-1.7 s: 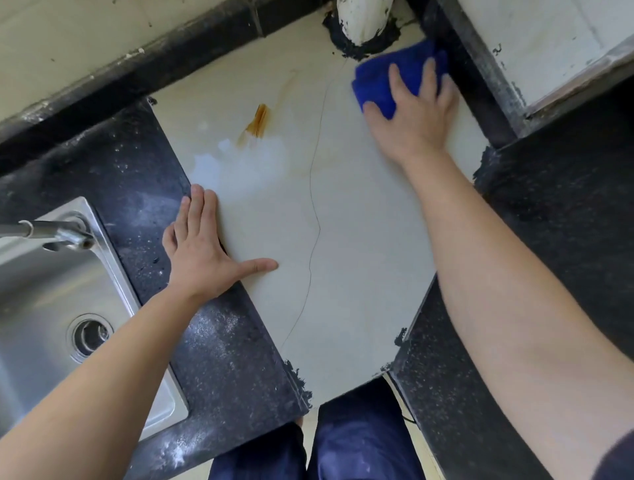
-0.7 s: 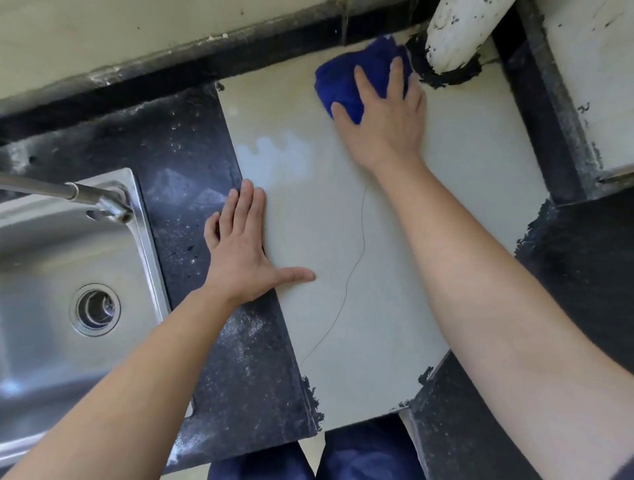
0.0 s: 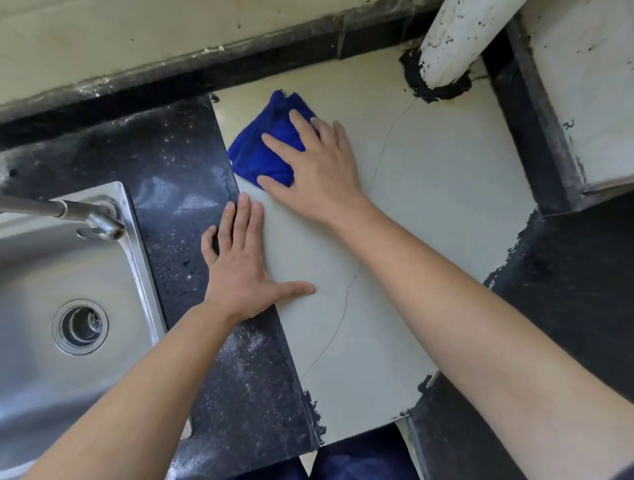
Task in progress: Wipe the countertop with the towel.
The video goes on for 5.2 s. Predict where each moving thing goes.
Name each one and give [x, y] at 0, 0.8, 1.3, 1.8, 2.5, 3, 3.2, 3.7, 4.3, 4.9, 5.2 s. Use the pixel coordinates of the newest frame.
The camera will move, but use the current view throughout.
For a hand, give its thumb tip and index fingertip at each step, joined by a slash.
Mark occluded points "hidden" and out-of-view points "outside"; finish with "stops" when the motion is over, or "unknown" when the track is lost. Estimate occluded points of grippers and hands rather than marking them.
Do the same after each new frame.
blue towel: [270, 141] [269, 96] [347, 144] [340, 294] [338, 278] [340, 400] [397, 358] [282, 415] [187, 258] [175, 288] [201, 362]
left hand: [318, 284]/[252, 198] [315, 284]/[250, 197] [318, 284]/[251, 198] [299, 332]/[250, 236] [300, 363]/[256, 271] [278, 406]/[255, 356] [239, 436]/[220, 382] [171, 416]/[150, 372] [170, 415]/[152, 369] [169, 412]/[152, 368] [170, 409]/[153, 367]
right hand: [269, 177]/[277, 138] [250, 127]/[273, 85] [325, 175]/[342, 141] [331, 332]/[335, 293] [327, 317]/[333, 280] [319, 438]/[336, 390] [367, 383]/[398, 342] [266, 457]/[280, 409] [170, 294]/[178, 252] [169, 320]/[168, 278] [190, 405]/[195, 360]

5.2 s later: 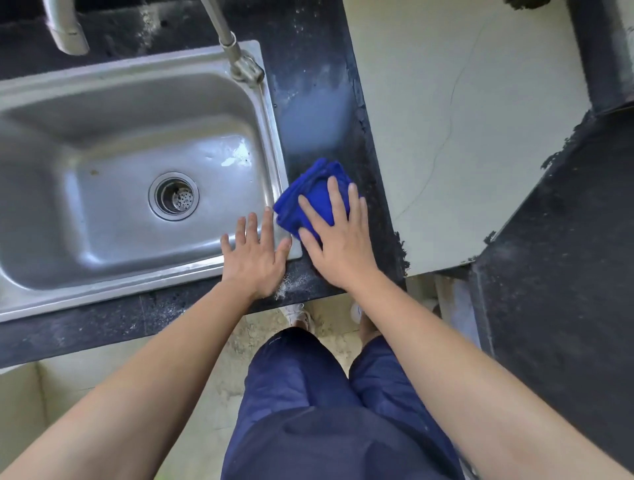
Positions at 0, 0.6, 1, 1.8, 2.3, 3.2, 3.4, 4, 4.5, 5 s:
blue towel: [315, 198] [354, 206] [322, 96] [283, 61] [340, 67] [313, 28] [296, 21] [339, 214] [315, 239] [384, 256]
left hand: [284, 238]/[266, 208] [286, 232]/[265, 204] [316, 170]/[276, 138] [317, 169]/[272, 139] [318, 169]/[274, 138] [318, 168]/[275, 136] [321, 169]/[275, 135] [291, 245]/[256, 211] [281, 300]/[251, 262] [276, 298]/[252, 262]
right hand: [305, 230]/[307, 200] [339, 231]/[351, 197] [317, 123]/[316, 89] [287, 98]/[273, 68] [327, 93]/[335, 61] [313, 55]/[308, 25] [289, 52]/[287, 22] [333, 242]/[332, 207] [309, 267]/[310, 230] [366, 280]/[378, 248]

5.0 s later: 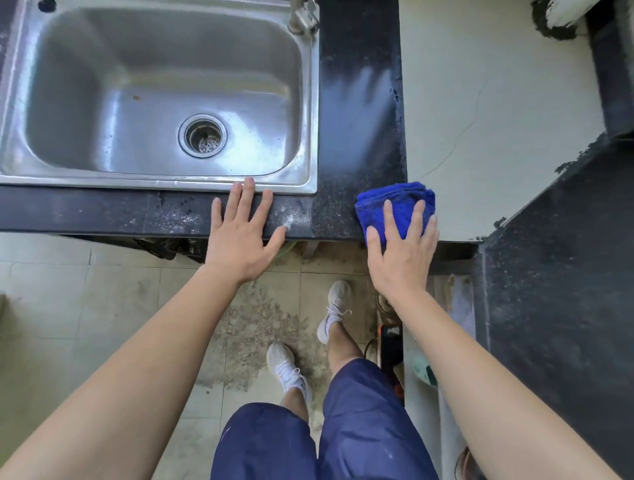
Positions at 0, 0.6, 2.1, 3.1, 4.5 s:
blue towel: [394, 211] [285, 219] [140, 212] [37, 208] outside
left hand: [280, 225]/[266, 187] [190, 262]/[173, 229] [111, 257]/[85, 226] outside outside
right hand: [372, 230]/[390, 205] [285, 252]/[285, 218] [156, 241]/[134, 211] [63, 239]/[28, 208] outside

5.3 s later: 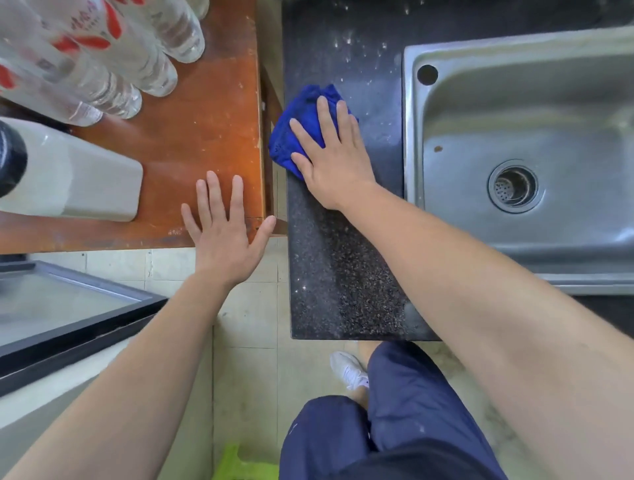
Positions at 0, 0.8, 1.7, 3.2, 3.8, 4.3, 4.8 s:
blue towel: [308, 129] [315, 279] [318, 299] [347, 38] [344, 118] [326, 38] [304, 54]
left hand: [267, 215]/[234, 179] [256, 214]/[235, 178] [255, 213]/[235, 178] [291, 145]/[244, 96] [290, 148]/[245, 96] [291, 146]/[244, 96] [296, 151]/[244, 95]
right hand: [297, 151]/[300, 115] [303, 308]/[312, 273] [307, 325]/[316, 293] [335, 56]/[349, 20] [335, 145]/[342, 113] [315, 61]/[326, 29] [290, 78]/[302, 48]

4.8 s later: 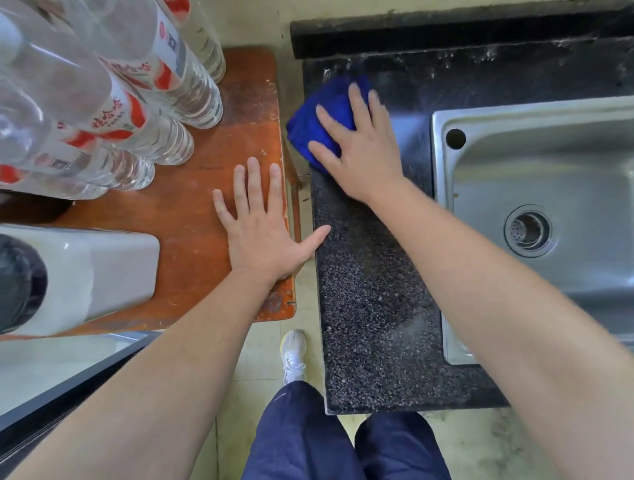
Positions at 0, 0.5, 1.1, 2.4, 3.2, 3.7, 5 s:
blue towel: [330, 119] [347, 137] [408, 75] [394, 286] [355, 124] [375, 248] outside
left hand: [327, 223]/[269, 165] [326, 224]/[269, 166] [326, 223]/[269, 166] [324, 222]/[272, 166] [316, 216]/[269, 165] [314, 216]/[269, 167] [583, 146]/[574, 86]
right hand: [317, 144]/[325, 111] [335, 161]/[348, 127] [389, 90]/[413, 62] [376, 311]/[391, 275] [343, 153]/[349, 116] [361, 282]/[370, 241] outside

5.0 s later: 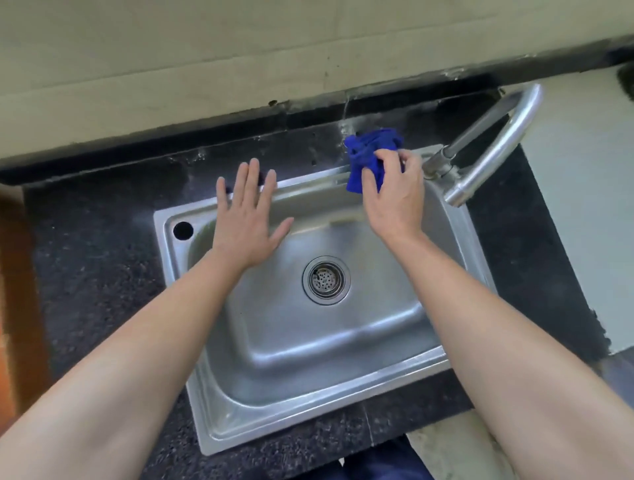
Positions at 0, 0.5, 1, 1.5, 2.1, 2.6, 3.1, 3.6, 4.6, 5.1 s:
blue towel: [372, 156] [380, 127] [392, 119] [415, 112] [385, 123] [453, 113] [333, 144] [262, 156] [313, 145] [266, 156]
left hand: [290, 217]/[267, 172] [309, 224]/[273, 171] [307, 226]/[273, 171] [307, 231]/[274, 175] [308, 234]/[275, 176] [309, 234]/[276, 175] [300, 232]/[277, 174] [183, 260]/[131, 223] stops
right hand: [370, 172]/[377, 158] [371, 137]/[387, 117] [377, 132]/[413, 109] [407, 125]/[437, 102] [370, 124]/[399, 116] [440, 104]/[467, 97] [325, 142]/[347, 121] [246, 160]/[272, 138] [299, 135]/[329, 137] [248, 155]/[275, 141]

